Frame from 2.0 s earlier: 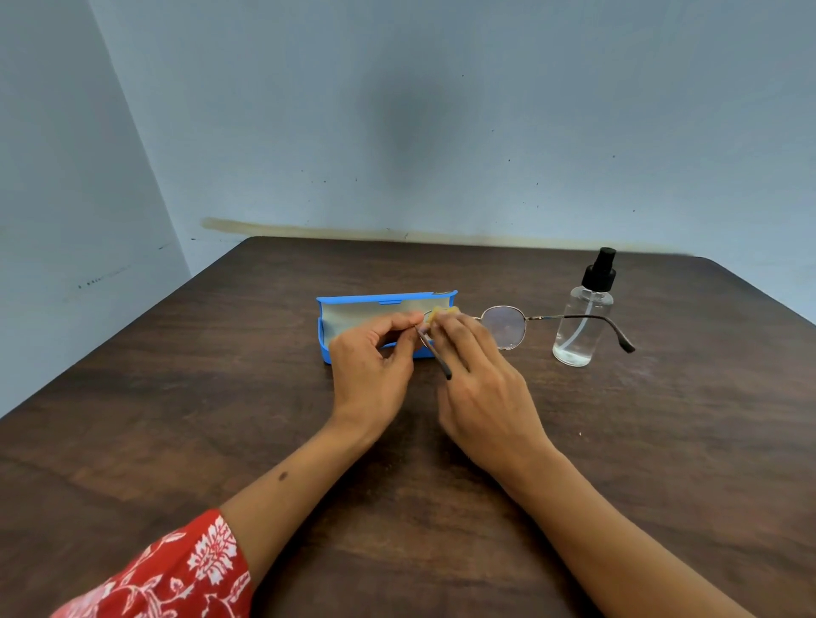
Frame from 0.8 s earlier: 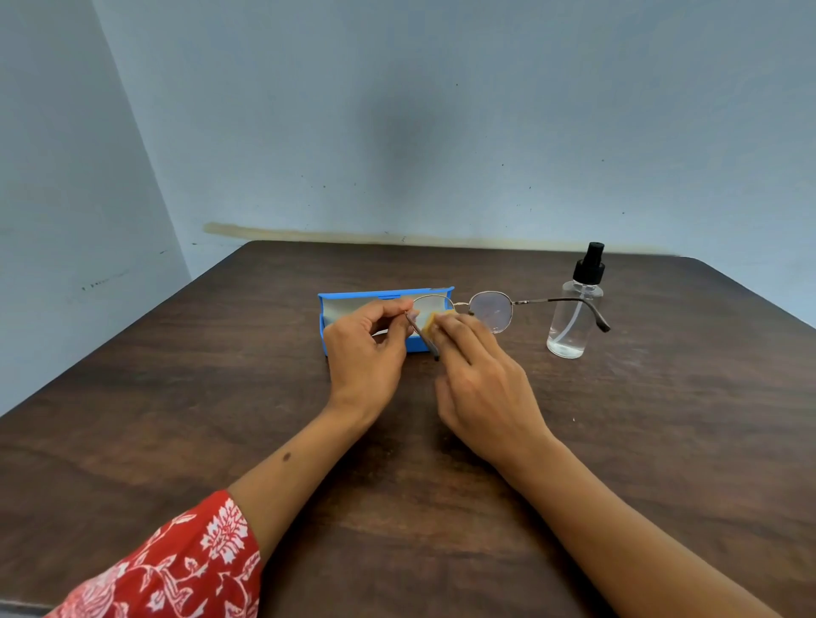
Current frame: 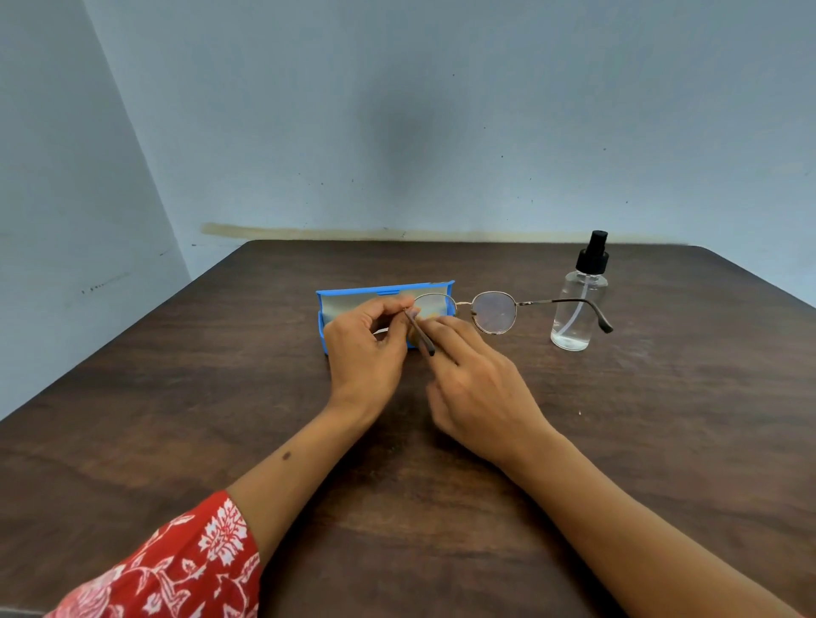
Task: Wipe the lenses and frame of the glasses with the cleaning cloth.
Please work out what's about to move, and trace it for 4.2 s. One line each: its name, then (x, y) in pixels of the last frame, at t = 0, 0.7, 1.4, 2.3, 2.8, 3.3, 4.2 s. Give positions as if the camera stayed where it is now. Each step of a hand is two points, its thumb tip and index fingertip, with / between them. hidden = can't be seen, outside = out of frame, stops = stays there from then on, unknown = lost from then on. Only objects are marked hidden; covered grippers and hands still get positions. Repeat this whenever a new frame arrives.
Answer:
thin metal-framed eyeglasses: (464, 307) (467, 308) (470, 309) (482, 307) (476, 304) stops
yellow cleaning cloth: (417, 331) (427, 323) (431, 318) (458, 290) (429, 305) (436, 301) (427, 312)
right hand: (445, 364)/(429, 324) (449, 359)/(434, 319) (453, 354)/(438, 315) (468, 350)/(467, 300) (452, 355)/(438, 310) (455, 355)/(444, 310) (449, 357)/(436, 312)

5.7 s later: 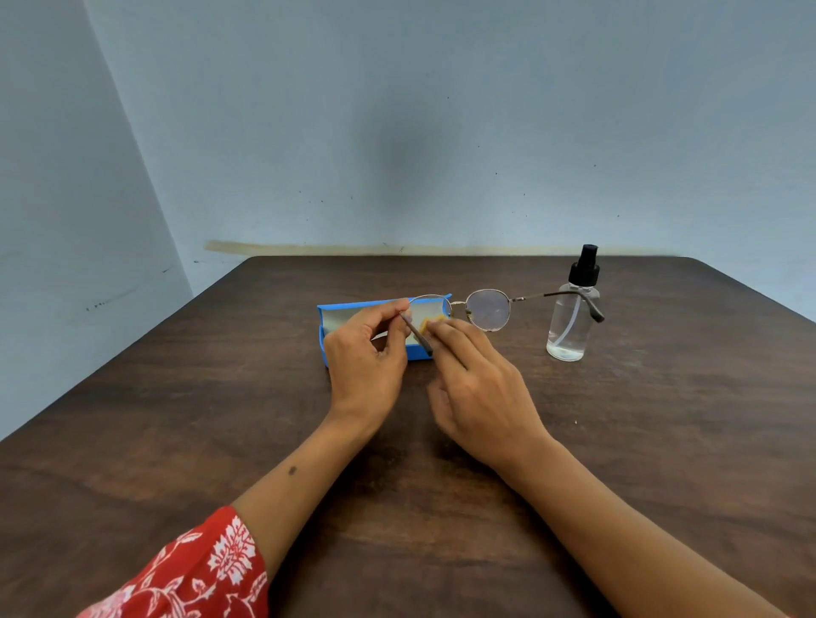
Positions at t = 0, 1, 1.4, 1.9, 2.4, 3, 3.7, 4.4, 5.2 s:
yellow cleaning cloth: (430, 326) (415, 338) (415, 340) (431, 328) (418, 338) (431, 327) (431, 325) (423, 330) (417, 337)

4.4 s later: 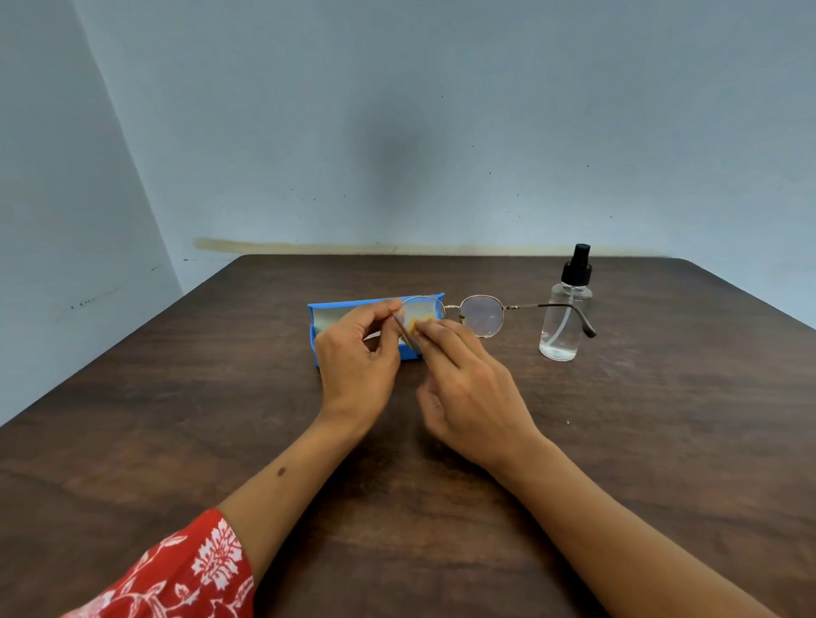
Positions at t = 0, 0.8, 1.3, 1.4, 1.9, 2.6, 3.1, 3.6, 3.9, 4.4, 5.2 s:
thin metal-framed eyeglasses: (451, 310) (450, 310) (451, 311) (451, 310) (463, 317) (447, 311) (443, 305) (434, 297) stops
yellow cleaning cloth: (416, 329) (410, 336) (409, 337) (407, 337) (443, 305) (413, 344) (459, 345) (461, 363) (453, 373) (486, 342) (471, 374)
left hand: (393, 314)/(397, 296) (389, 313)/(394, 298) (392, 315)/(396, 299) (392, 315)/(396, 299) (404, 319)/(409, 303) (387, 315)/(393, 298) (383, 313)/(396, 304) (375, 305)/(383, 289) (372, 303)/(378, 284) (371, 300)/(371, 279) (370, 302)/(370, 281)
right hand: (433, 376)/(420, 334) (429, 377)/(413, 337) (432, 376)/(418, 335) (430, 378)/(413, 337) (454, 363)/(451, 314) (436, 376)/(417, 342) (465, 336)/(461, 320) (464, 350)/(459, 321) (448, 369)/(452, 330) (489, 334)/(495, 318) (461, 374)/(476, 374)

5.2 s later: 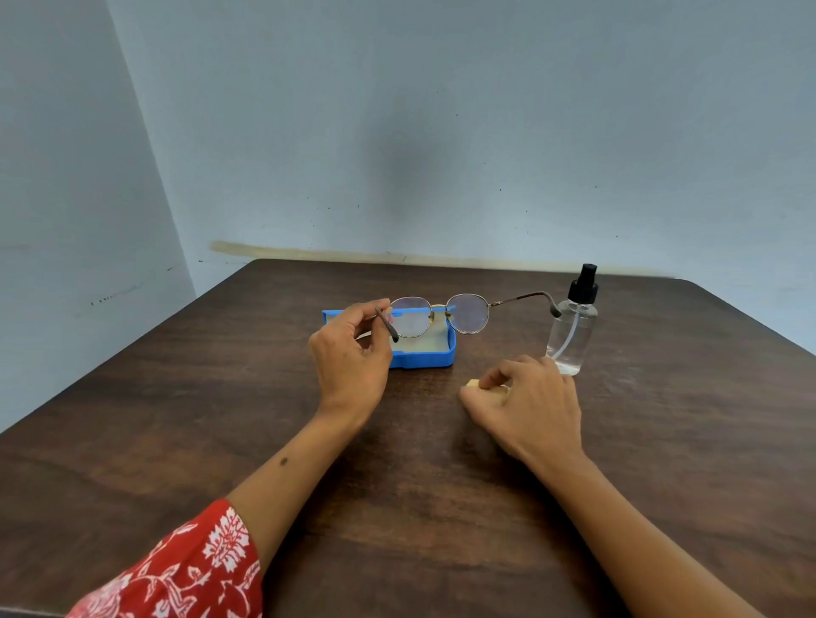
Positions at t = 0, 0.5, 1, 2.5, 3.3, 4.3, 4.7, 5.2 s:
thin metal-framed eyeglasses: (440, 308) (439, 311) (441, 312) (458, 328) stops
yellow cleaning cloth: (476, 385) (496, 362) (489, 358) (481, 324) (470, 333) (476, 328) (477, 325) (487, 321)
left hand: (381, 311)/(382, 291) (380, 313)/(383, 294) (384, 312)/(383, 295) (409, 333)/(405, 319) stops
right hand: (466, 384)/(480, 385) (502, 354)/(498, 342) (493, 350)/(492, 340) (483, 354)/(482, 328) (475, 372)/(466, 342) (479, 354)/(470, 335) (488, 354)/(475, 331) (490, 353)/(483, 328)

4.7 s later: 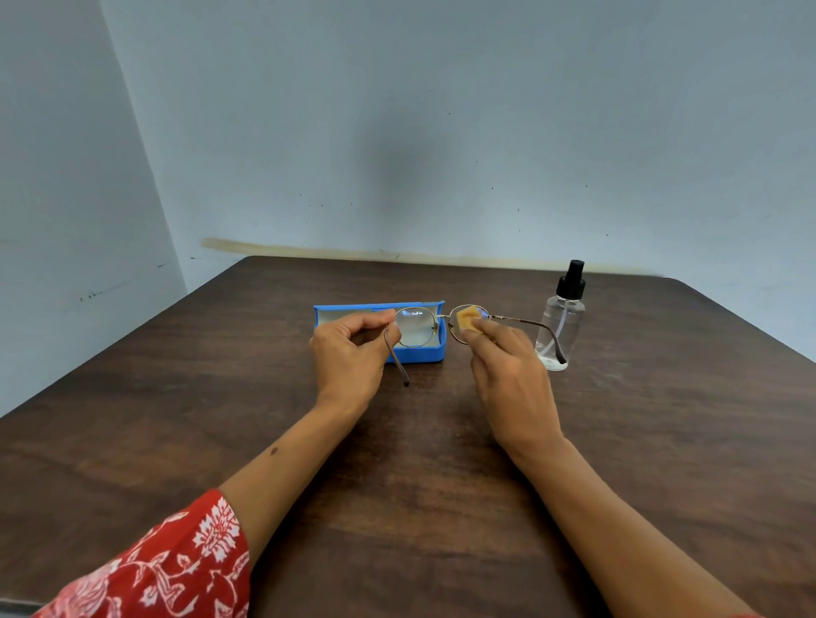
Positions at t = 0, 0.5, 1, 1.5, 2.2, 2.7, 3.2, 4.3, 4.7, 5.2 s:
yellow cleaning cloth: (468, 320) (477, 316) (466, 319) (483, 317) (483, 316) (466, 322) (485, 318) (475, 321) (469, 321) (467, 326)
right hand: (478, 349)/(465, 326) (481, 348)/(474, 323) (471, 345)/(466, 325) (484, 354)/(479, 321) (486, 361)/(481, 324) (474, 360)/(464, 326) (487, 363)/(482, 321) (469, 367)/(470, 329) (464, 368)/(465, 323) (465, 368)/(464, 330)

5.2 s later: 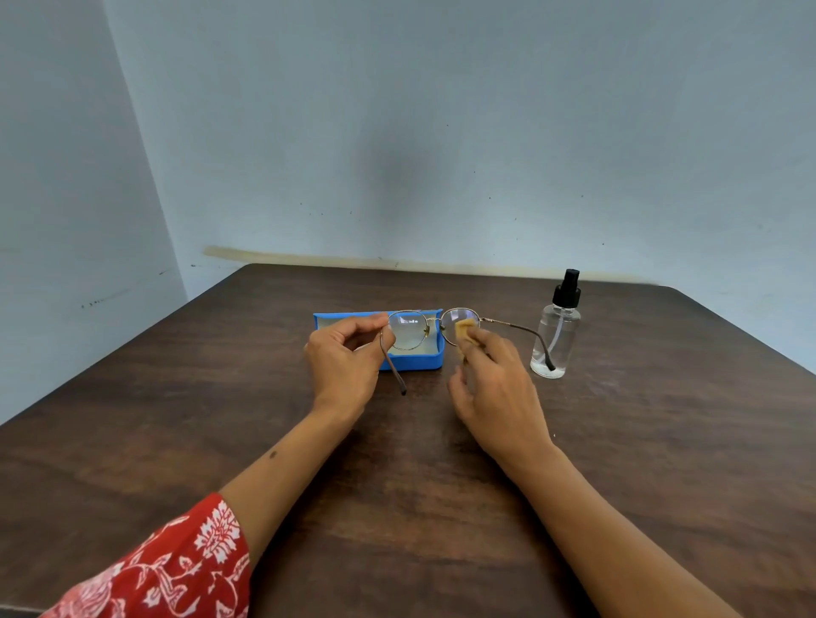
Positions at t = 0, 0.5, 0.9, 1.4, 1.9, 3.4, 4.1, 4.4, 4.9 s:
thin metal-framed eyeglasses: (435, 322) (431, 327) (433, 333) (453, 348) (467, 340) (447, 307) (438, 308) stops
yellow cleaning cloth: (465, 334) (467, 350) (497, 324) (505, 341) (511, 345) (434, 300) (407, 316) (411, 311) (409, 321)
left hand: (391, 328)/(383, 313) (386, 326)/(377, 315) (386, 327)/(381, 319) (398, 336)/(400, 322) (417, 323)/(428, 332) (400, 305)/(406, 314) (389, 306)/(396, 313) stops
right hand: (463, 375)/(462, 338) (467, 377)/(462, 355) (490, 340)/(495, 326) (513, 331)/(510, 327) (524, 327)/(514, 338) (445, 320)/(438, 298) (420, 338)/(407, 317) stops

